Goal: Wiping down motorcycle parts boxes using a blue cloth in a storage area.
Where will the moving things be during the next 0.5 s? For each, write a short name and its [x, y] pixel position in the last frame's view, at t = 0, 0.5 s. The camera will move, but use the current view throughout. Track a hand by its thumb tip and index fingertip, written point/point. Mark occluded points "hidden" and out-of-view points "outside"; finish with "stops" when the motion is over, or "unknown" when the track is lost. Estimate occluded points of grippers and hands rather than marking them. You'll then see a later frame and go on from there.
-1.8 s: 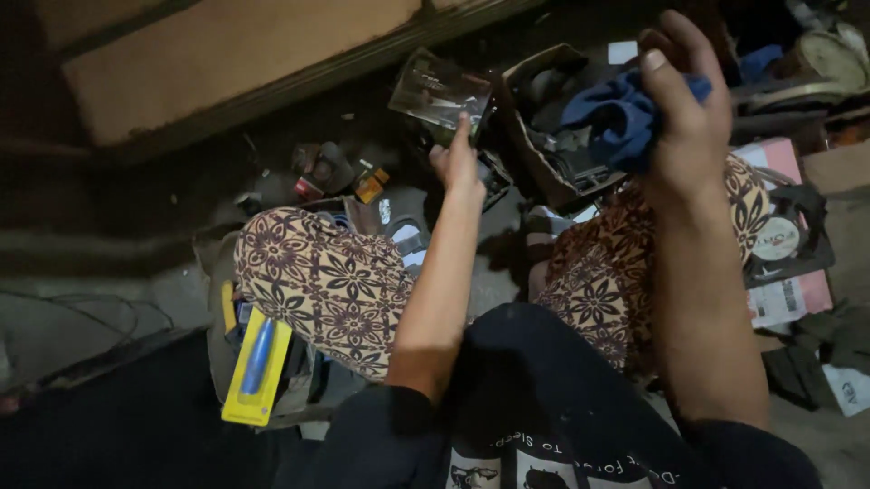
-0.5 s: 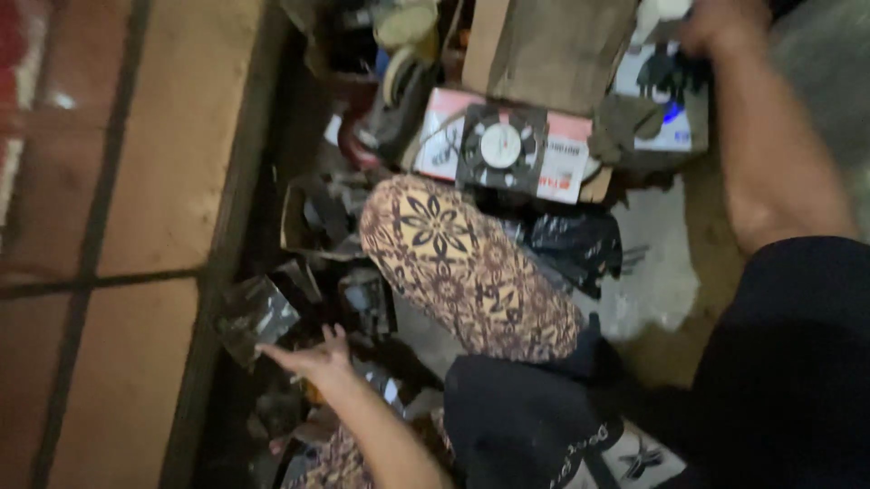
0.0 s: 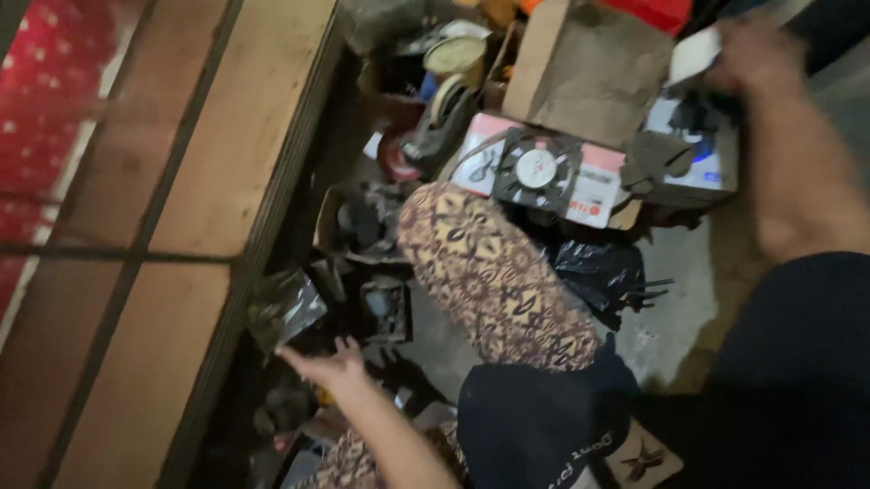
small cream-white box: [695, 56] [430, 125]
left hand: [276, 355]/[298, 346] [313, 310]/[341, 273]
right hand: [716, 71]/[724, 36] [462, 169]/[426, 150]

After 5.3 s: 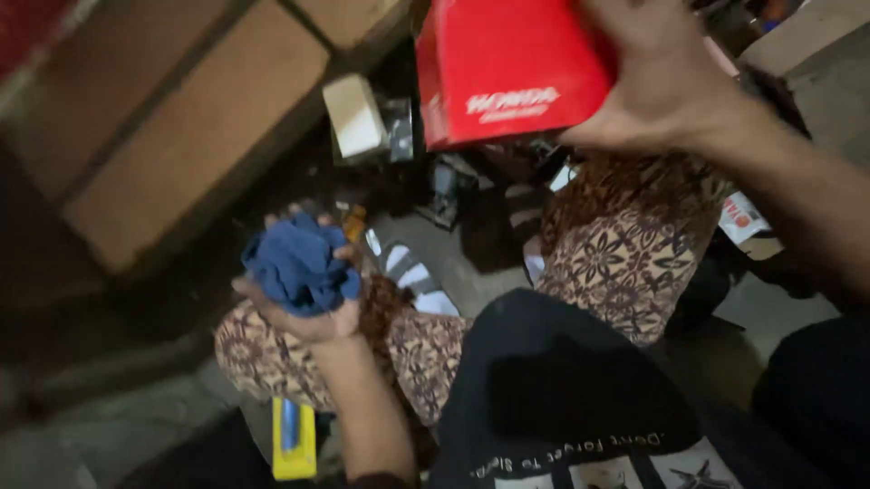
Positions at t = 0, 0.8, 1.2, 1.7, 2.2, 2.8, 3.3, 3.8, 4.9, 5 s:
blue cloth: [299, 264] [345, 227] [442, 195] [475, 152] [486, 178] [506, 185] [533, 162] [512, 149] [503, 165] [505, 166]
red Honda parts box: [510, 71] [434, 184] [407, 198] [442, 176] [451, 190] [434, 178] [463, 215] [470, 234] [456, 240] [457, 237]
left hand: [239, 286]/[273, 227] [297, 237]/[314, 194] [391, 208]/[410, 174] [381, 177]/[403, 184] [415, 177]/[436, 188] [430, 239]/[374, 207] [392, 244]/[417, 214] [437, 250]/[420, 206] [419, 230]/[411, 204] [418, 227]/[412, 202]
right hand: [529, 141]/[531, 6] [459, 221]/[437, 161] [439, 211]/[439, 167] [475, 173]/[479, 138] [482, 159]/[486, 171] [495, 164]/[506, 173] [541, 157]/[521, 148] [516, 153]/[510, 142] [493, 199]/[489, 137] [492, 204]/[487, 140]

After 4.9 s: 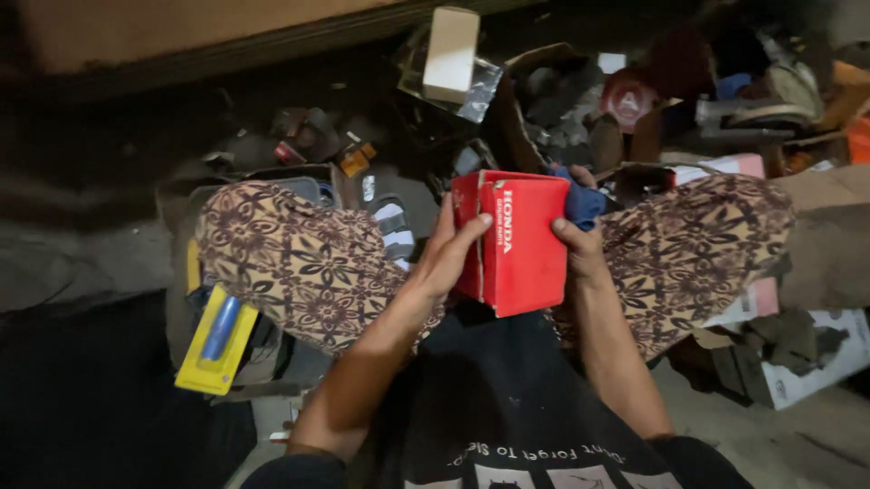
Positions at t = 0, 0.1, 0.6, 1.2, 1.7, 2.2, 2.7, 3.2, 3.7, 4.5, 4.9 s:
blue cloth: [579, 198] [583, 200] [596, 195] [595, 194] [530, 173] [566, 188] [556, 151] [541, 156] [527, 177] [482, 257] [585, 244]
red Honda parts box: [510, 242] [513, 240] [524, 226] [511, 211] [515, 228] [500, 241] [495, 240] [495, 231] [482, 231] [458, 195] [436, 178]
left hand: [486, 216]/[478, 188] [486, 213]/[478, 186] [514, 265]/[461, 181] [489, 243]/[454, 172] [493, 253]/[451, 178] [459, 243]/[494, 213] [446, 241]/[483, 211] [449, 231]/[485, 206] [447, 230]/[484, 205] [420, 214]/[456, 188] [376, 210]/[414, 173]
right hand: [557, 223]/[575, 168] [557, 227]/[574, 169] [567, 206]/[585, 163] [566, 205]/[600, 166] [516, 204]/[529, 139] [537, 203]/[576, 157] [523, 174]/[544, 143] [525, 161]/[541, 136] [508, 193]/[525, 170] [470, 273]/[476, 240] [560, 250]/[580, 235]

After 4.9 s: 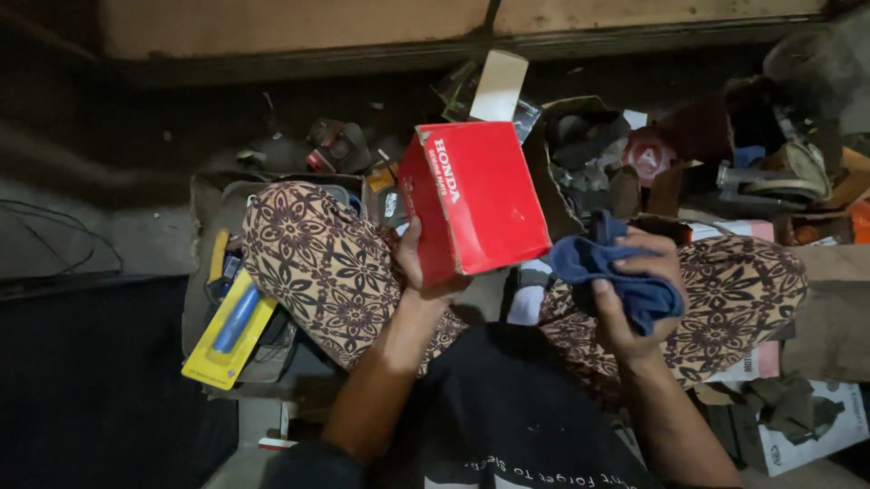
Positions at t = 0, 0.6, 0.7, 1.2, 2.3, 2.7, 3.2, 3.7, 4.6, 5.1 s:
blue cloth: [612, 273] [562, 213] [571, 249] [593, 193] [440, 245] [511, 209] [526, 191] [544, 220] [570, 207] [594, 191]
red Honda parts box: [472, 200] [486, 225] [484, 213] [512, 245] [455, 151] [429, 187] [444, 198] [464, 213] [473, 240] [486, 253]
left hand: [412, 223]/[450, 194] [436, 232]/[467, 210] [433, 227]/[464, 204] [455, 235]/[491, 217] [397, 202]/[421, 170] [383, 208]/[409, 165] [400, 217]/[439, 189] [439, 240]/[451, 207] [454, 264]/[469, 228] [447, 286]/[466, 237]
right hand: [587, 277]/[608, 264] [544, 223]/[553, 208] [555, 256]/[562, 244] [572, 199]/[592, 179] [426, 275]/[427, 263] [512, 203]/[531, 198] [514, 218]/[521, 161] [528, 228]/[538, 201] [544, 218]/[563, 190] [569, 197]/[580, 181]

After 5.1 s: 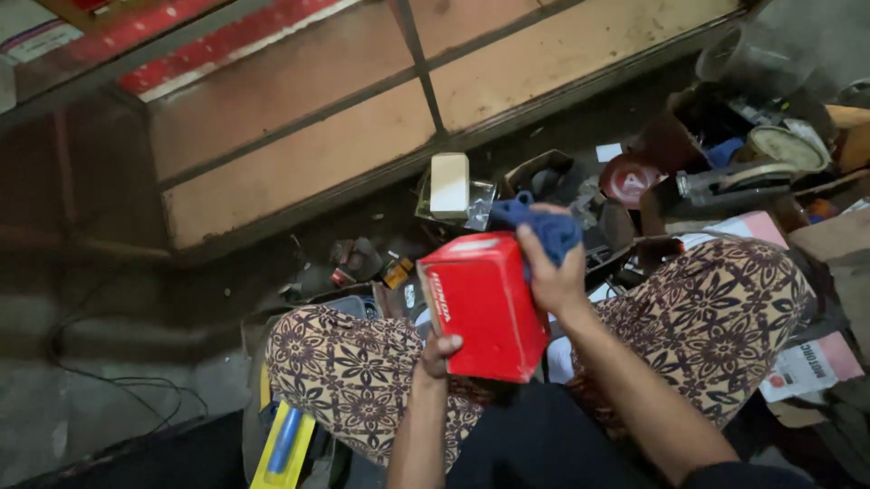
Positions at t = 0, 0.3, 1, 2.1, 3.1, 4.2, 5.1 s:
blue cloth: [541, 228] [523, 313] [544, 270] [527, 302] [514, 179] [482, 234] [554, 209]
red Honda parts box: [484, 306] [448, 289] [514, 335] [468, 228] [423, 207] [423, 211] [476, 227]
left hand: [454, 345]/[465, 296] [430, 326]/[443, 285] [470, 359]/[491, 282] [424, 299]/[351, 199] [370, 230]/[403, 187] [367, 236]/[398, 192] [396, 231]/[439, 196]
right hand: [520, 239]/[528, 223] [506, 320]/[516, 295] [541, 293]/[519, 237] [545, 192]/[488, 198] [492, 182]/[505, 152] [456, 237]/[471, 217] [572, 192]/[516, 180]

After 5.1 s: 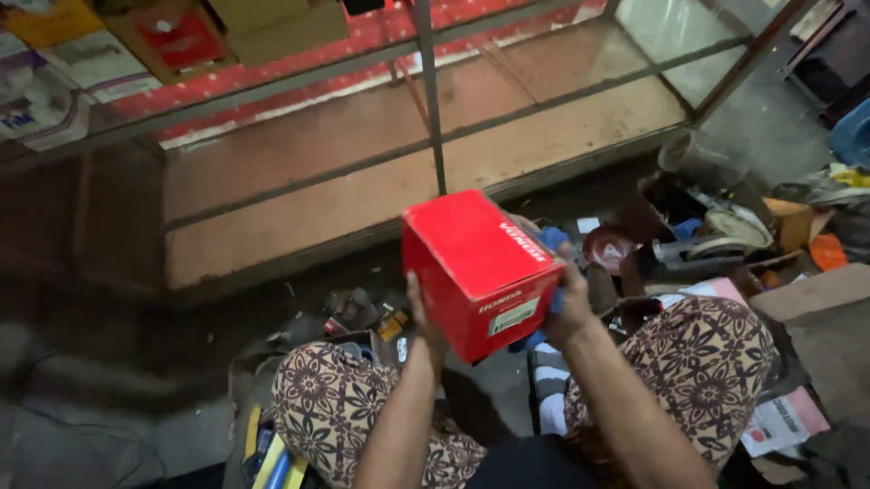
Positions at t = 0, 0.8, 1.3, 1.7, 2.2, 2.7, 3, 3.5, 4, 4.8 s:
blue cloth: [552, 258] [576, 252] [556, 283] [552, 260] [516, 276] [532, 222] [498, 236] [513, 239] [519, 271] [473, 287]
red Honda parts box: [480, 273] [510, 288] [492, 292] [488, 270] [493, 273] [499, 275] [466, 258] [443, 239] [454, 240] [456, 248]
left hand: [404, 274]/[444, 246] [474, 298]/[492, 274] [454, 298]/[491, 279] [458, 282]/[485, 264] [473, 288]/[462, 239] [494, 293]/[450, 239] [463, 278]/[429, 235] [443, 267]/[395, 250] [438, 269]/[397, 246] [388, 286]/[434, 242]
right hand: [569, 243]/[518, 232] [555, 248]/[552, 207] [527, 295]/[532, 240] [542, 261]/[536, 227] [505, 285]/[503, 258] [524, 226]/[541, 184] [499, 238]/[498, 206] [505, 244]/[514, 218] [501, 291]/[499, 263] [484, 331]/[434, 305]

